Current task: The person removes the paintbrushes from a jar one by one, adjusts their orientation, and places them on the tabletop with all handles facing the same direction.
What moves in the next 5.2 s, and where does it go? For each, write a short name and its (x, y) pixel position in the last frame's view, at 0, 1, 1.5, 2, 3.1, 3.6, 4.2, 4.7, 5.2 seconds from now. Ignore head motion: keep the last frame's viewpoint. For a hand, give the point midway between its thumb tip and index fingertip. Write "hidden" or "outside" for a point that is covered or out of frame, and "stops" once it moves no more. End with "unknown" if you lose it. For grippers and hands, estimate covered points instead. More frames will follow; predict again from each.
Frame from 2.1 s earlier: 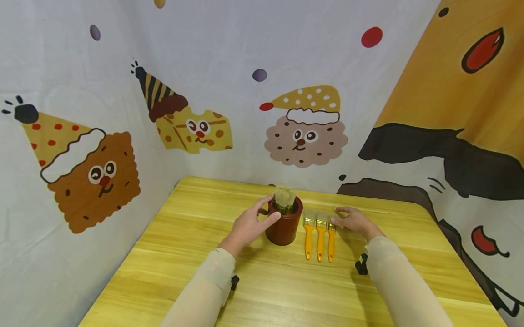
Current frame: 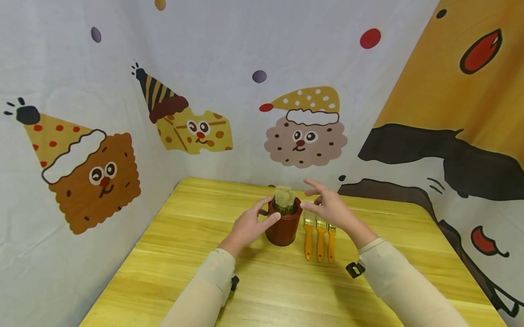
yellow-handled paintbrush: (283, 200) (282, 199) (279, 200) (293, 187) (346, 200) (347, 224) (344, 237) stops
right hand: (304, 193) (282, 198) (277, 197) (299, 168) (353, 174) (356, 200) (353, 216) (351, 220) (348, 222)

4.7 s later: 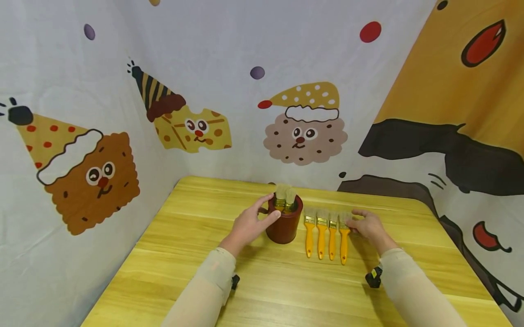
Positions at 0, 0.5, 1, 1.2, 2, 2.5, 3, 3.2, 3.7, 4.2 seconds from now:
yellow-handled paintbrush: (344, 236) (342, 237) (345, 235) (344, 235) (343, 235) (339, 234) (335, 228) stops
right hand: (352, 217) (349, 219) (350, 220) (350, 219) (350, 218) (351, 216) (354, 196) (335, 184) (300, 181) (292, 188)

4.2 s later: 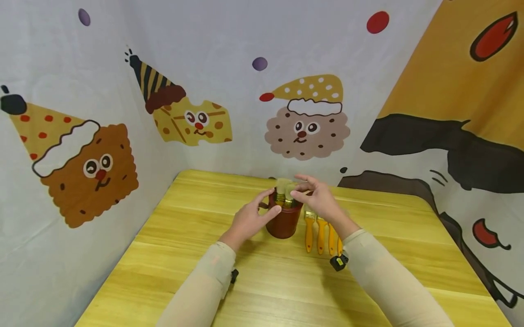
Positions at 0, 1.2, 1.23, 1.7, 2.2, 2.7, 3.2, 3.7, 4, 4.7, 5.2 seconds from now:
narrow yellow-handled paintbrush: (290, 194) (289, 192) (289, 192) (302, 174) (344, 167) (382, 181) (375, 208) (362, 231) (359, 233) stops
right hand: (293, 184) (290, 180) (290, 180) (309, 153) (355, 147) (396, 164) (381, 188) (365, 208) (360, 213) (357, 215) (357, 217)

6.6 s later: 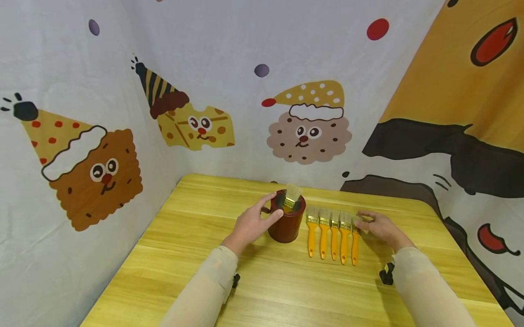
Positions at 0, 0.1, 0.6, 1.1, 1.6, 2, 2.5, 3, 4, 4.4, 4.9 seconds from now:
wide yellow-handled paintbrush: (291, 201) (291, 201) (291, 201) (291, 201) (291, 201) (291, 201) (291, 200) (287, 197) (287, 194) (298, 183) (340, 173)
right hand: (359, 218) (359, 218) (370, 209) (360, 194) (315, 188) (296, 185) (292, 189) (286, 192) (287, 185) (305, 165) (350, 157)

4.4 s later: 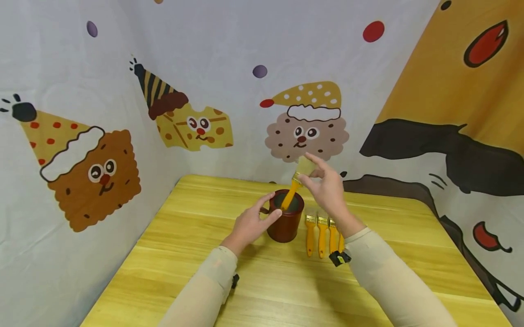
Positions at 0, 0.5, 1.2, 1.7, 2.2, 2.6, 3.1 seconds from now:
wide yellow-handled paintbrush: (296, 183) (338, 173) (367, 203) (375, 223) (368, 238) (366, 242) hidden
right hand: (303, 165) (347, 157) (376, 184) (380, 202) (373, 217) (371, 222) unknown

